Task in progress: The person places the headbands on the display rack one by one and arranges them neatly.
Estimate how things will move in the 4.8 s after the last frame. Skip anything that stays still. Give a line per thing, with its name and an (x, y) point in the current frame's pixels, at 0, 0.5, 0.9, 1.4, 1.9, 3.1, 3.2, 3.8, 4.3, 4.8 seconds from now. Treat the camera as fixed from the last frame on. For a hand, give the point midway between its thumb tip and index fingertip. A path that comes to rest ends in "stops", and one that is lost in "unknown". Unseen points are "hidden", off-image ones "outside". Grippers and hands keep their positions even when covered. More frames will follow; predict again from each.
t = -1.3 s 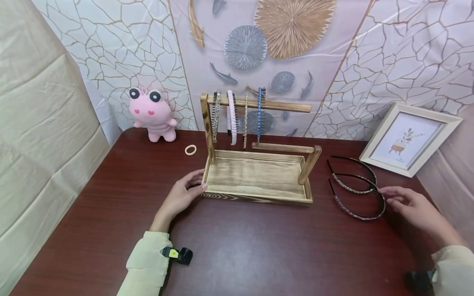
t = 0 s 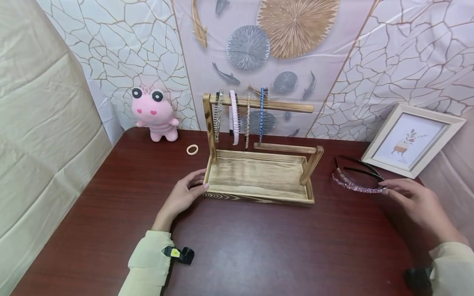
purple beaded headband: (358, 189) (367, 155) (369, 143) (359, 120) (338, 99) (280, 108) stops
right hand: (385, 188) (392, 176) (381, 165) (364, 144) (340, 128) (280, 125) (280, 125) (289, 124) (341, 137) (378, 174)

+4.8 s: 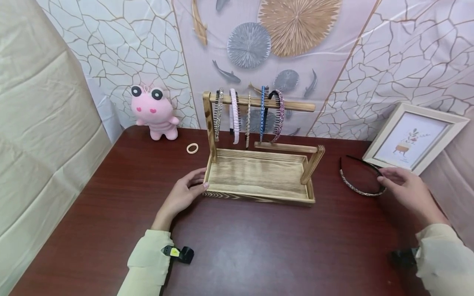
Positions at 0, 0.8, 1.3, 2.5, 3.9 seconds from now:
black headband with silvery beads: (358, 191) (358, 190) (356, 187) (364, 144) (343, 114)
right hand: (380, 174) (382, 190) (382, 188) (382, 161) (347, 125)

